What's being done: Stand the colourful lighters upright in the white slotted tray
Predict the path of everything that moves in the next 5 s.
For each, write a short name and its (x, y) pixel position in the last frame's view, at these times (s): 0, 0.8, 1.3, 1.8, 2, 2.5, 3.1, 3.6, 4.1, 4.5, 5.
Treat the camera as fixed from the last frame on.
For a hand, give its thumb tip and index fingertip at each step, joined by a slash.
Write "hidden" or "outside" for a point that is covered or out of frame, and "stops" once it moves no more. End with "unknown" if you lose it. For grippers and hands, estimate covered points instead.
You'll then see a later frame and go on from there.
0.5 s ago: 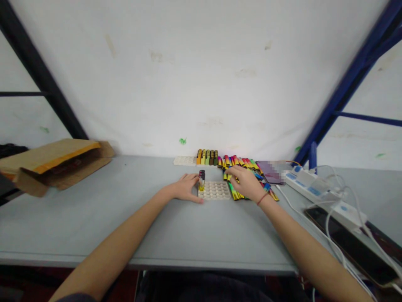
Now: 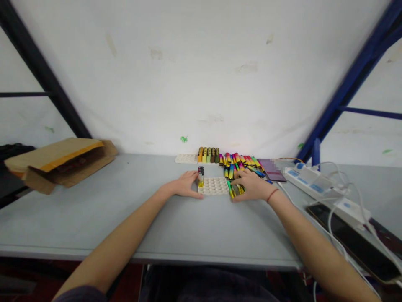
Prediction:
green and gold lighter: (231, 189) (234, 182) (234, 173) (239, 176) (239, 176) (239, 176) (224, 178) (205, 184) (203, 182) stops
right hand: (232, 201)/(231, 186) (231, 186)/(238, 190) (229, 169)/(231, 175) (239, 164)/(238, 176) (240, 163)/(237, 176) (240, 165)/(237, 177) (221, 175)/(220, 176) (208, 187)/(203, 181) (228, 176)/(224, 174) (239, 190)/(235, 183) (238, 195)/(232, 187)

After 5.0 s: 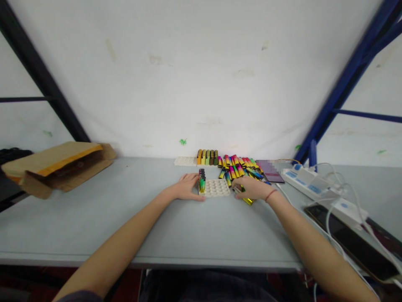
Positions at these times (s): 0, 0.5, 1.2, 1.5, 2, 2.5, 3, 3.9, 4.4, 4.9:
copper and gold lighter: (242, 195) (235, 177) (240, 179) (241, 179) (241, 178) (233, 178) (206, 189) (202, 187) stops
right hand: (238, 197)/(232, 189) (233, 166)/(230, 170) (238, 168)/(239, 180) (241, 167)/(240, 179) (240, 166)/(240, 179) (233, 168)/(231, 178) (209, 190)/(206, 187) (208, 190)/(200, 181) (227, 180)/(228, 184) (228, 178)/(228, 179)

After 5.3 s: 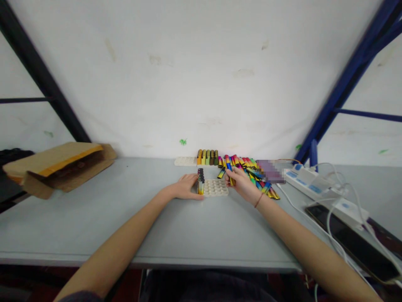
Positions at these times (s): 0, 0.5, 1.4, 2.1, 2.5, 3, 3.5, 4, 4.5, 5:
white slotted tray: (214, 188) (213, 188) (213, 188) (213, 188) (218, 194) (217, 195) (215, 193) (203, 189) (207, 189) (219, 191)
blue and gold lighter: (231, 176) (236, 178) (237, 179) (241, 177) (220, 177) (212, 180) (212, 176) stops
blue and gold lighter: (221, 174) (221, 174) (221, 174) (221, 174) (221, 174) (221, 174) (221, 174) (226, 179) (225, 182) (241, 168)
left hand: (203, 199)/(202, 178) (203, 199)/(201, 178) (203, 199)/(202, 178) (203, 199)/(202, 177) (205, 206)/(206, 181) (206, 207)/(207, 182) (202, 204)/(203, 180) (190, 201)/(194, 176) (194, 200)/(195, 176) (208, 204)/(209, 180)
right hand: (226, 171)/(229, 174) (237, 164)/(235, 179) (236, 170)/(235, 179) (243, 164)/(238, 176) (220, 175)/(220, 174) (214, 180)/(212, 176) (225, 173)/(221, 168) (225, 181)/(228, 183) (228, 185)/(227, 182) (235, 163)/(235, 167)

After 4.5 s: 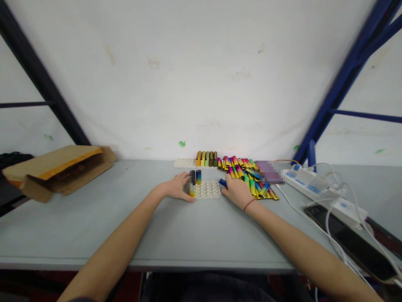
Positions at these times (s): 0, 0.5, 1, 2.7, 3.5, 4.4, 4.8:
white slotted tray: (206, 190) (218, 192) stops
blue and gold lighter: (224, 184) (239, 170) (240, 175) hidden (212, 182) stops
blue and gold lighter: (265, 190) (265, 190) (265, 190) (265, 190) (265, 190) (264, 187) (250, 174)
left hand: (193, 202)/(194, 177) (207, 206)/(209, 181) stops
right hand: (227, 186)/(226, 183) (234, 165)/(233, 168) (243, 160)/(239, 177) unknown

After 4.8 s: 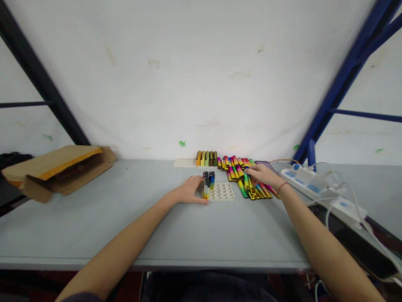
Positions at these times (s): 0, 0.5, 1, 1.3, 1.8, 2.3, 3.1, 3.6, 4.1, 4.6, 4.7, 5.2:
blue and gold lighter: (250, 174) (230, 177) (232, 176) (236, 179) (239, 178) (239, 178) (229, 178) (214, 183) stops
magenta and gold lighter: hidden (275, 192) (275, 192) (275, 192) (275, 192) (275, 192) (275, 192) (275, 192) (275, 192) (275, 191) (275, 192) (258, 162)
right hand: (244, 171)/(251, 178) (229, 168)/(226, 172) (230, 167)/(229, 178) (235, 169)/(236, 181) (240, 168)/(239, 180) (238, 166)/(238, 180) (226, 171)/(226, 177) (216, 183)/(214, 179) (217, 184)/(211, 178) (271, 185)/(275, 190) (270, 188)/(273, 191) (251, 163)/(253, 163)

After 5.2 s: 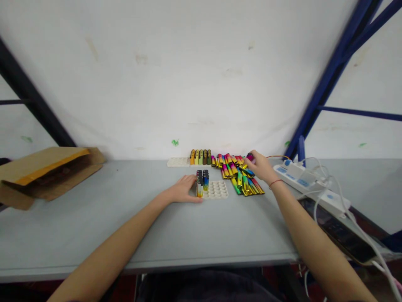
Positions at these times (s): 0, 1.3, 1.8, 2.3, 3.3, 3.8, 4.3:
magenta and gold lighter: (251, 159) (225, 175) (228, 176) (229, 177) (211, 183) (206, 186) (206, 186)
right hand: (244, 160)/(246, 160) (227, 163)/(226, 180) (229, 165)/(226, 178) (227, 166)/(225, 178) (211, 178)/(210, 176) (208, 185)/(204, 179) (237, 177)/(247, 178)

